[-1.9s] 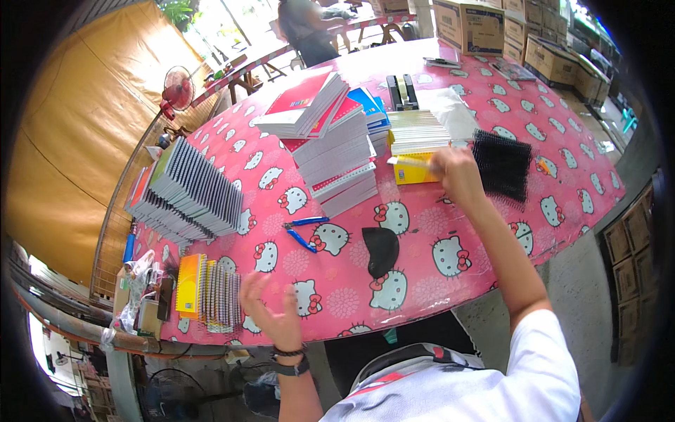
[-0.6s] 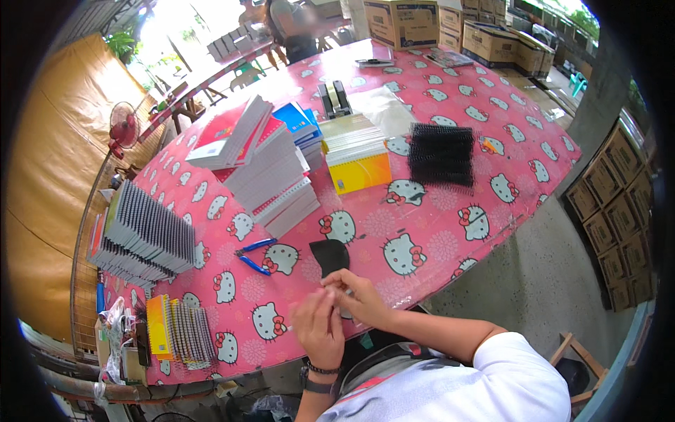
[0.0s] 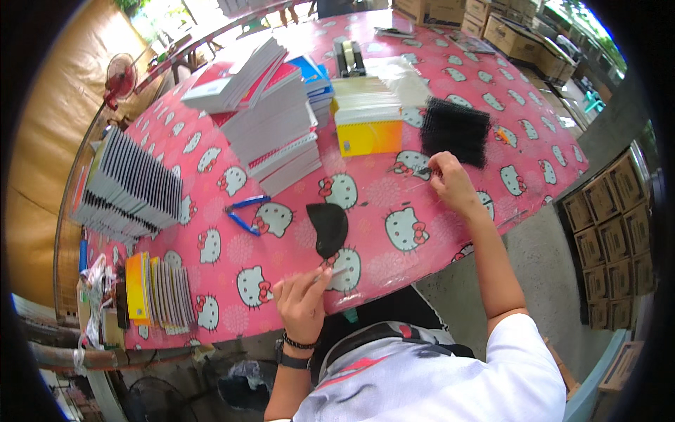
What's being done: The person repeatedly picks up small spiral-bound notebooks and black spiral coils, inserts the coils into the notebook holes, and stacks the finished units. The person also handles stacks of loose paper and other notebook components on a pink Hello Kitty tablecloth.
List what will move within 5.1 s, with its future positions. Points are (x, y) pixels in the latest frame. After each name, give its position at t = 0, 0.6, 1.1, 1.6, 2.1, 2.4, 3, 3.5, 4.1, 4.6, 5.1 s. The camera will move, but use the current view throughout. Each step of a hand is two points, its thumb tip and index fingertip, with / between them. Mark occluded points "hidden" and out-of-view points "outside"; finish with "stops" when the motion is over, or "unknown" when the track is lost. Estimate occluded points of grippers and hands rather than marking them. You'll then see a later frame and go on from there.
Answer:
small yellow notebook: (311, 280) (307, 282) (305, 283) (309, 284) (311, 285) (315, 283) (309, 291) (317, 286) (327, 286) (315, 278) (306, 288)
black spiral coil: (430, 172) (365, 256) (365, 260) (382, 270) (378, 281) (376, 283) (369, 291) (378, 278) (343, 281) (314, 266) (318, 278)
black rubber pad: (328, 228) (328, 228) (328, 228) (325, 231) (326, 238) (335, 236) (347, 285) (336, 280) (309, 268) (319, 227) (319, 227)
left hand: (319, 285)/(328, 273) (327, 281)/(328, 270) (328, 283)/(328, 270) (352, 289)/(342, 277) (350, 289)/(344, 279) (348, 291)/(333, 282) (335, 296)/(315, 277) (318, 290)/(294, 278) (324, 291)/(299, 280) (311, 275)/(298, 268) (312, 287)/(300, 282)
right hand: (435, 177)/(431, 165) (363, 266)/(350, 259) (359, 272)/(343, 259) (342, 251)/(317, 212) (337, 259)/(316, 222) (343, 257)/(333, 226) (367, 291)/(339, 284) (348, 290)/(326, 275) (322, 281)/(308, 268) (311, 281)/(295, 260) (303, 294)/(305, 275)

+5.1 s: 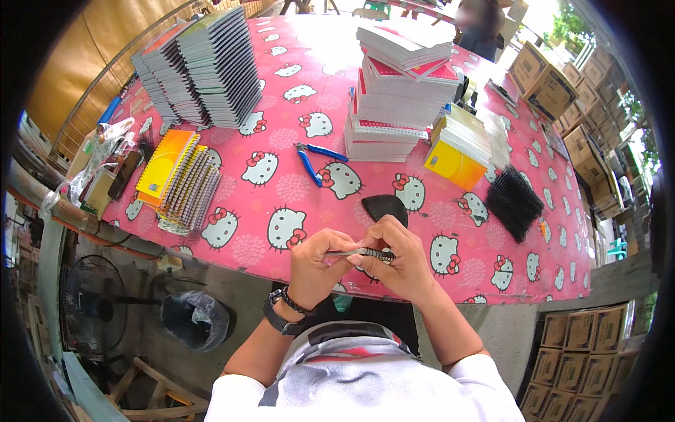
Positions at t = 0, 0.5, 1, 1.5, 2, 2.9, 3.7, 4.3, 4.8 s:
small yellow notebook: (353, 256) (335, 242) (228, 184) (171, 151) (161, 163) stops
small yellow notebook: hidden hidden (454, 164) (444, 155) (397, 225) (370, 254) (363, 251) (358, 246) (358, 247)
black spiral coil: (369, 253) (342, 228) (239, 181) (183, 156) (175, 167) stops
black spiral coil: hidden hidden hidden hidden hidden (508, 208) (411, 235) (403, 254) (403, 256)
left hand: (357, 259)/(350, 248) (308, 232)/(298, 217) (205, 125)/(203, 120) (176, 175)/(155, 126) (354, 242)/(337, 191) (354, 263)/(377, 252) (369, 259)/(377, 248) (370, 256)/(372, 247) (369, 258)/(371, 251)
right hand: (354, 260)/(365, 244) (356, 250)/(359, 218) (409, 232)/(410, 215) (452, 158)/(455, 146) (410, 234)/(411, 222) (503, 205)/(504, 197) (401, 239)/(402, 215) (398, 260)/(391, 249) (394, 256)/(385, 250)

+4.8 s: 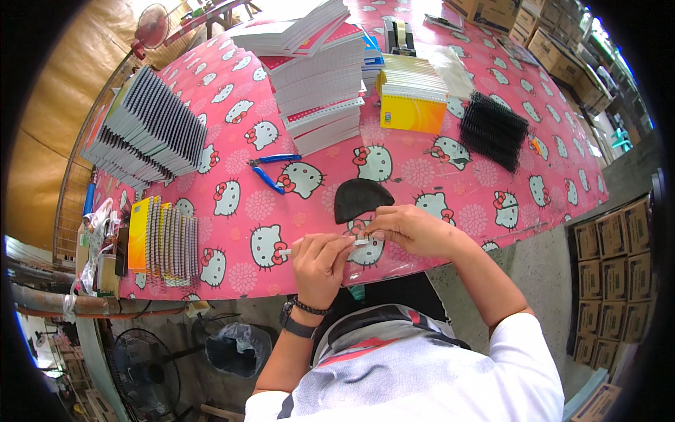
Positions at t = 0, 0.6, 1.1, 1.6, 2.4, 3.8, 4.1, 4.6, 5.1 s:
small yellow notebook: (323, 247) (325, 251) (322, 254) (320, 257) (315, 259) (328, 257) (330, 256) (335, 248) (323, 246)
black spiral coil: (384, 233) (386, 254) (414, 256) (398, 263) (386, 261) (369, 261) (367, 263) (346, 241) (331, 230)
black rubber pad: (362, 198) (362, 198) (363, 212) (361, 215) (369, 233) (346, 238) (334, 243) (352, 195) (356, 178)
left hand: (350, 247)/(349, 240) (366, 258)/(360, 244) (363, 256)/(359, 243) (359, 266)/(358, 250) (340, 265)/(332, 254) (325, 259)/(308, 247) (323, 254)/(308, 243) (329, 243)/(312, 231) (320, 233)/(315, 225)
right hand: (374, 238)/(363, 233) (376, 247)/(354, 224) (363, 206)/(353, 187) (376, 248)/(355, 210) (384, 246)/(362, 234) (344, 243)/(335, 238) (336, 247)/(327, 243) (345, 208)/(344, 178) (327, 235)/(329, 214)

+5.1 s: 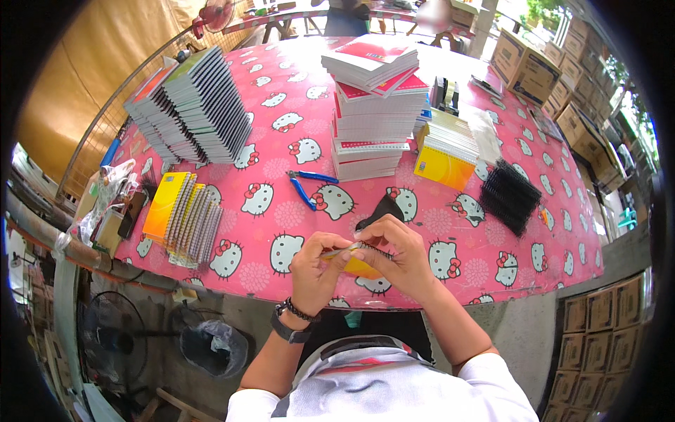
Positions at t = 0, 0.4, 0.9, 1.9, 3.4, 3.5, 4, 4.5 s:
small yellow notebook: (356, 262) (355, 274) (318, 252) (158, 202) stops
small yellow notebook: hidden hidden (431, 169) (439, 163) (376, 245) (370, 248) (369, 251) (369, 261)
black spiral coil: (367, 250) (349, 249) (320, 237) (171, 204) stops
loose yellow and white cover sheets: hidden hidden hidden hidden hidden (384, 250) (381, 217) (382, 217)
left hand: (347, 252)/(344, 244) (346, 253)/(340, 248) (278, 237)/(271, 228) (186, 213)/(167, 198) (346, 241)/(362, 229) (342, 241)/(360, 226) (343, 251)/(340, 238) (344, 255)/(340, 241)
right hand: (356, 255)/(362, 237) (351, 251)/(354, 242) (333, 251)/(334, 221) (456, 163)/(460, 157) (409, 236)/(386, 222) (398, 231)/(381, 223) (410, 210)/(410, 200) (426, 206)/(427, 196)

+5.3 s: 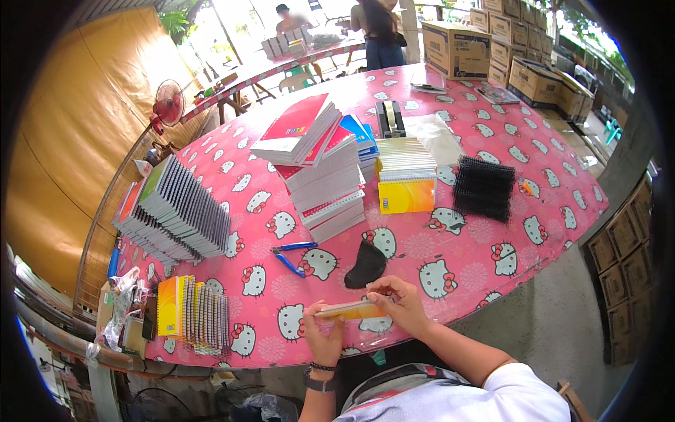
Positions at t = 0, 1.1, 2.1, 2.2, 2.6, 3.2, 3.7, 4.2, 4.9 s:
black spiral coil: hidden (469, 211) (400, 287) (400, 292) (399, 294) (401, 297) (415, 308) (414, 311) (412, 325)
black rubber pad: (366, 266) (366, 266) (366, 266) (366, 266) (366, 266) (366, 266) (366, 266) (366, 278) (396, 304)
left hand: (344, 319)/(324, 307) (368, 318)/(375, 307) (371, 311)/(369, 298) (373, 312)/(369, 301) (372, 312)/(370, 304) (373, 313)/(371, 305) (386, 321)/(384, 310) (386, 319)/(383, 310) (374, 328)/(364, 319)
right hand: (371, 299)/(370, 291) (457, 222)/(458, 211) (403, 292)/(394, 282) (401, 298)/(392, 288) (406, 300)/(391, 293) (404, 298)/(387, 298) (386, 282)/(372, 258) (372, 292)/(364, 257) (407, 316)/(393, 306)

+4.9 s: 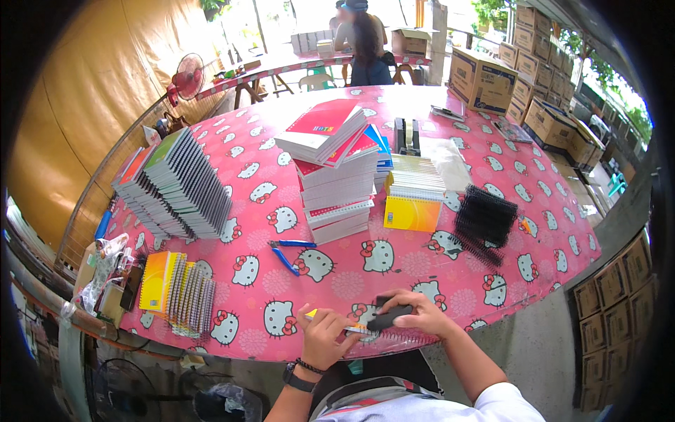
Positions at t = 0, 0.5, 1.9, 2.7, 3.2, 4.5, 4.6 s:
small yellow notebook: (340, 323) (339, 323) (357, 319) (338, 318) (324, 323) (167, 283) (169, 285)
black spiral coil: (399, 338) (387, 338) (365, 316) (349, 314) (327, 321) (183, 285) (184, 287)
black rubber pad: (388, 314) (378, 326) (369, 280) (372, 273) stops
left hand: (361, 334)/(353, 324) (361, 336)/(345, 306) (347, 318)/(329, 305) (345, 319)/(336, 313) (336, 321)/(320, 313) (139, 297)/(153, 283) (137, 300)/(153, 285)
right hand: (397, 327)/(384, 316) (384, 336)/(369, 321) (364, 292)/(364, 266) (342, 323)/(345, 306) (344, 325)/(333, 313) (176, 250)/(181, 248) (179, 249)/(183, 246)

